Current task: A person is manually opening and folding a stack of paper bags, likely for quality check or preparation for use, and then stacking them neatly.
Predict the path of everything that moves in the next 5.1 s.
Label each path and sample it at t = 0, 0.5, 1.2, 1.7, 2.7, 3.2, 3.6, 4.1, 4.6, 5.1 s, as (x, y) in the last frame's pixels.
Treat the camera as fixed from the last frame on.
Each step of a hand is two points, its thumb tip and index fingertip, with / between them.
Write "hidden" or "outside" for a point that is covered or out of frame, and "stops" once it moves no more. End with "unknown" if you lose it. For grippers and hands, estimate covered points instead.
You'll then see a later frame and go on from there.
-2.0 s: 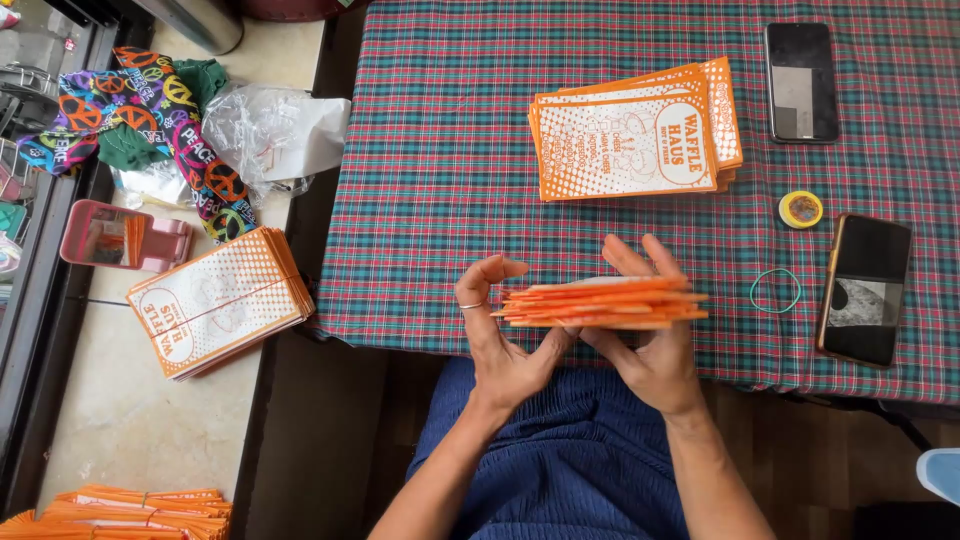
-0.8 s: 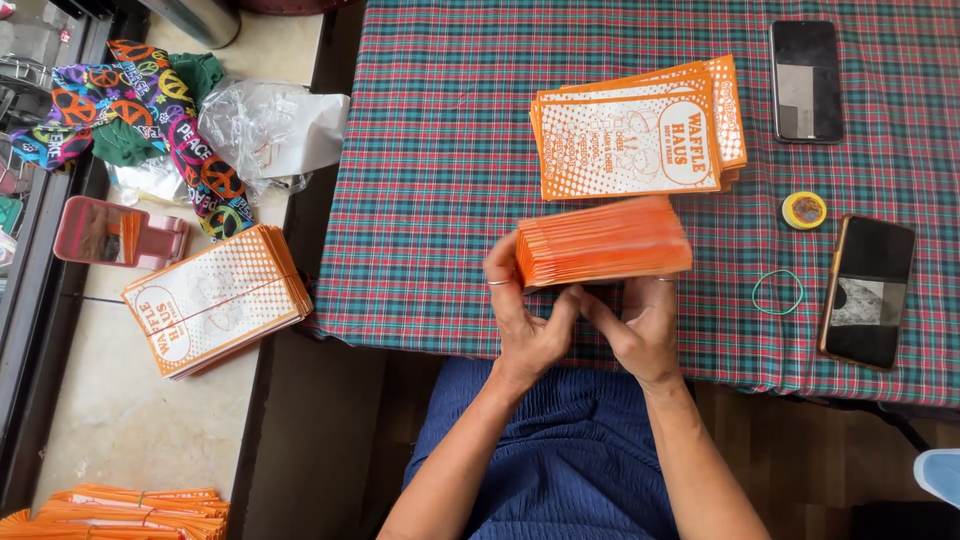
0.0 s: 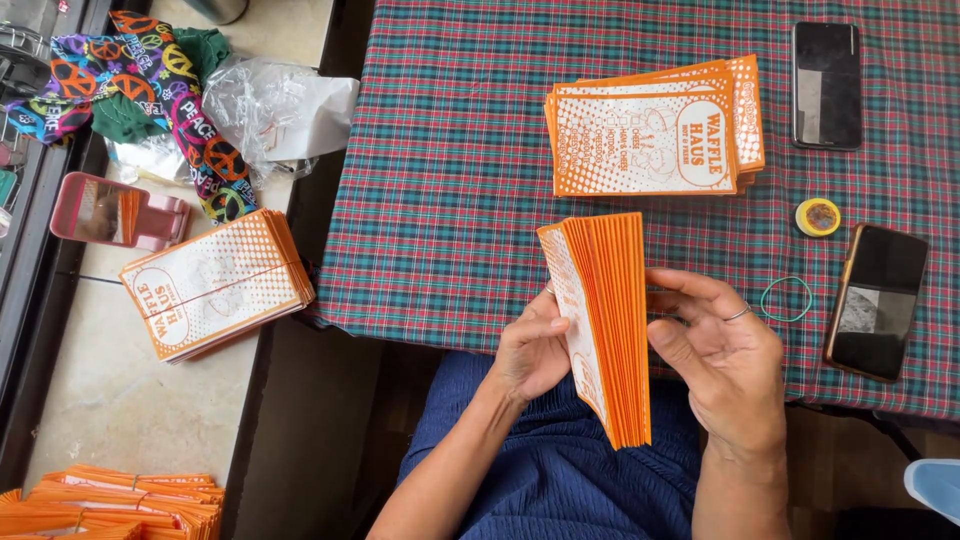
left hand: (569, 322)/(586, 269) (579, 329)/(592, 277) (581, 331)/(596, 279) stops
right hand: (653, 328)/(660, 276) (652, 332)/(663, 286) (665, 323)/(659, 304) (645, 345)/(656, 303) (656, 340)/(667, 295) (651, 345)/(659, 306) (659, 331)/(657, 310) (643, 350)/(652, 313) (628, 358)/(647, 313) (634, 347)/(640, 317)

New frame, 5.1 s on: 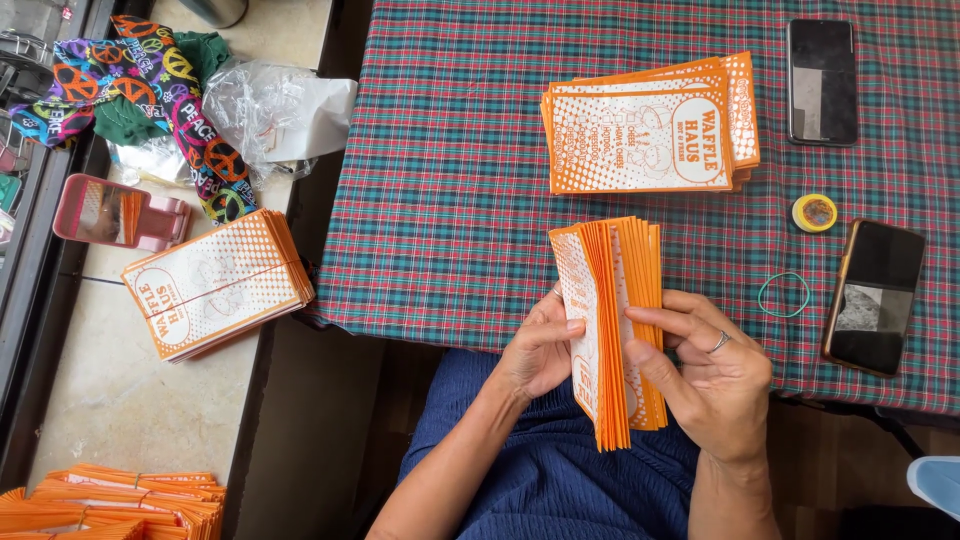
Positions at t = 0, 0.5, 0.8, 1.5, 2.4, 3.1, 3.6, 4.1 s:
stack of orange and white paper bags: (609, 327) (611, 327) (612, 329) (615, 332) (620, 341) stops
left hand: (585, 326)/(594, 276) (586, 326)/(595, 274) (584, 326)/(594, 274) (590, 330)/(600, 274) (595, 340)/(606, 277) stops
right hand: (632, 342)/(637, 312) (645, 332)/(633, 315) (619, 355)/(634, 320) (634, 352)/(638, 325) (630, 316)/(640, 305) stops

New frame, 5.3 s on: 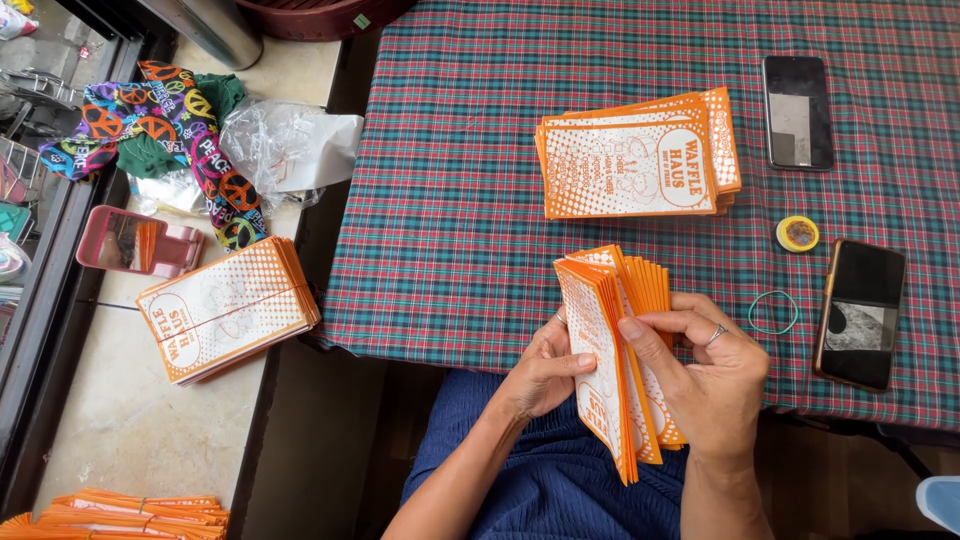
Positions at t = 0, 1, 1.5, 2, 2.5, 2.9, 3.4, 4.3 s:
stack of orange and white paper bags: (617, 357) (617, 357) (617, 360) (617, 366) (617, 365) (597, 328) (627, 337) (620, 328)
left hand: (593, 361)/(603, 297) (594, 364)/(606, 300) (593, 368)/(606, 301) (592, 369)/(606, 301) (593, 368)/(608, 304) (590, 344)/(577, 297) (605, 333)/(555, 280) (503, 303)/(475, 264)
right hand: (627, 325)/(636, 317) (632, 317)/(643, 308) (633, 318)/(641, 310) (641, 312)/(637, 305) (622, 320)/(633, 298) (607, 343)/(676, 256) (603, 324)/(653, 276) (665, 327)/(648, 307)

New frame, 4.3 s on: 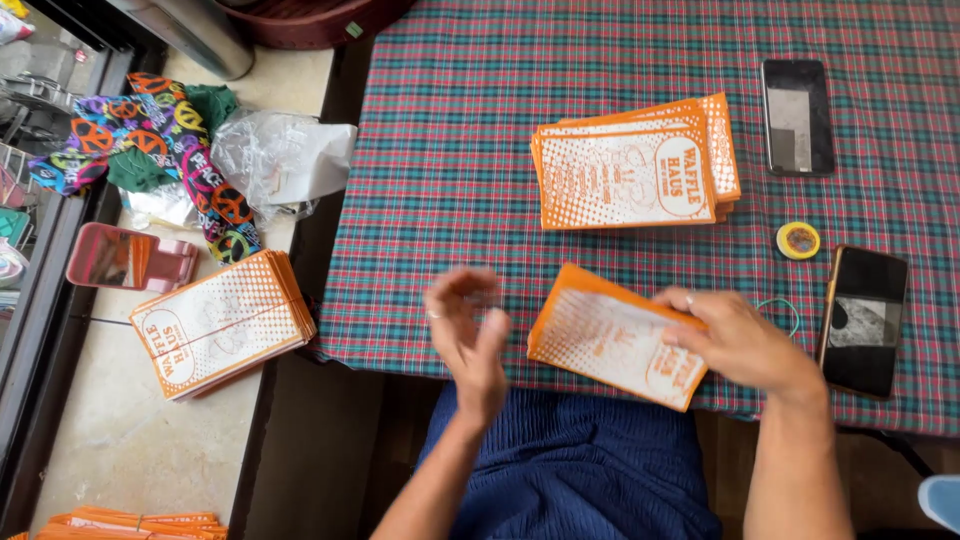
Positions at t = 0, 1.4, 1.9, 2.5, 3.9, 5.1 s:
Waffle Haus paper bag: hidden (646, 317) (627, 352) (411, 309) (497, 347) (492, 342)
left hand: (499, 315)/(471, 275) (547, 310)/(558, 322) (547, 316)/(552, 316) (332, 299)/(335, 308) (415, 316)/(421, 324) (406, 312)/(414, 316)
right hand: (664, 333)/(647, 312) (723, 321)/(750, 305) (699, 334)/(723, 315) (697, 319)/(686, 326) (686, 332)/(678, 316) (687, 333)/(679, 323)

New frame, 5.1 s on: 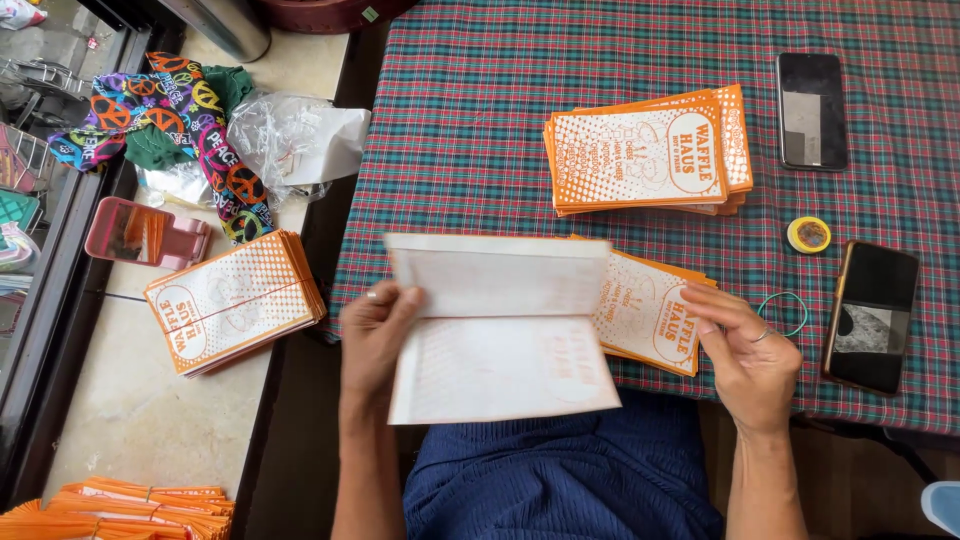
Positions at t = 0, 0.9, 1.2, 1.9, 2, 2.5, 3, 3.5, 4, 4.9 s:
Waffle Haus paper bag: (502, 324) (433, 285) (558, 318) (639, 157) stops
Waffle Haus paper bag: hidden hidden hidden (650, 180) (639, 185) (633, 312) (621, 326) (454, 303) (493, 311) (603, 345)
Waffle Haus paper bag: hidden hidden hidden hidden hidden hidden hidden (622, 322) (656, 310) (603, 345)
left hand: (419, 293)/(426, 297) (350, 276)/(355, 292) (461, 284)/(471, 275) (505, 236)/(512, 215) (510, 236)/(507, 204) (545, 282)/(548, 295) (533, 289)/(543, 295) (376, 277)/(386, 289) (410, 283)/(423, 286) (519, 304)/(530, 310)
right hand: (697, 319)/(689, 309) (718, 324)/(715, 325) (725, 295)/(713, 287) (725, 207)/(728, 210) (728, 220)/(738, 225) (788, 340)/(737, 253) (698, 307)/(724, 287) (714, 308)/(717, 304) (718, 308)/(703, 312) (684, 330)/(705, 312)

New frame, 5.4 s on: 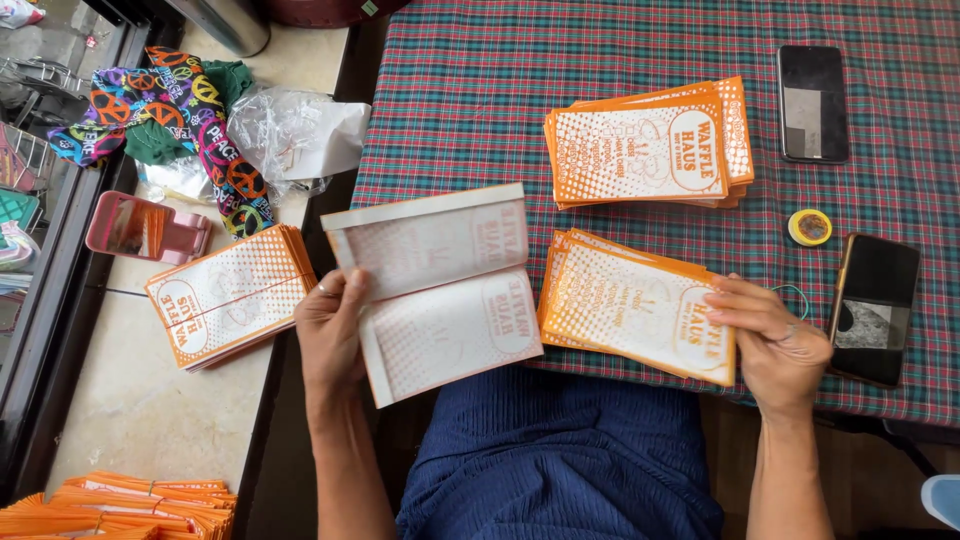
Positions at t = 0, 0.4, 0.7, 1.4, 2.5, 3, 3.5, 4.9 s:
Waffle Haus paper bag: (439, 291) (578, 337) (597, 345) (496, 324) (499, 319) (636, 307) (648, 158) (642, 154)
Waffle Haus paper bag: (642, 310) (581, 337) (597, 345) hidden hidden hidden hidden hidden
Waffle Haus paper bag: hidden hidden hidden hidden hidden hidden (623, 304) (624, 338)
left hand: (362, 274)/(372, 284) (496, 300)/(508, 303) (513, 299)/(525, 304) (414, 293)/(424, 297) (415, 283)/(419, 298) (546, 267)/(572, 269) (507, 254)/(524, 239) (542, 294)/(548, 300)
right hand: (722, 307)/(712, 318) (664, 345)/(688, 298) (682, 329)/(706, 311) (697, 313)/(681, 314) (703, 314)/(690, 306) (739, 302)/(705, 303) (707, 190)/(697, 197) (701, 318)/(722, 311)

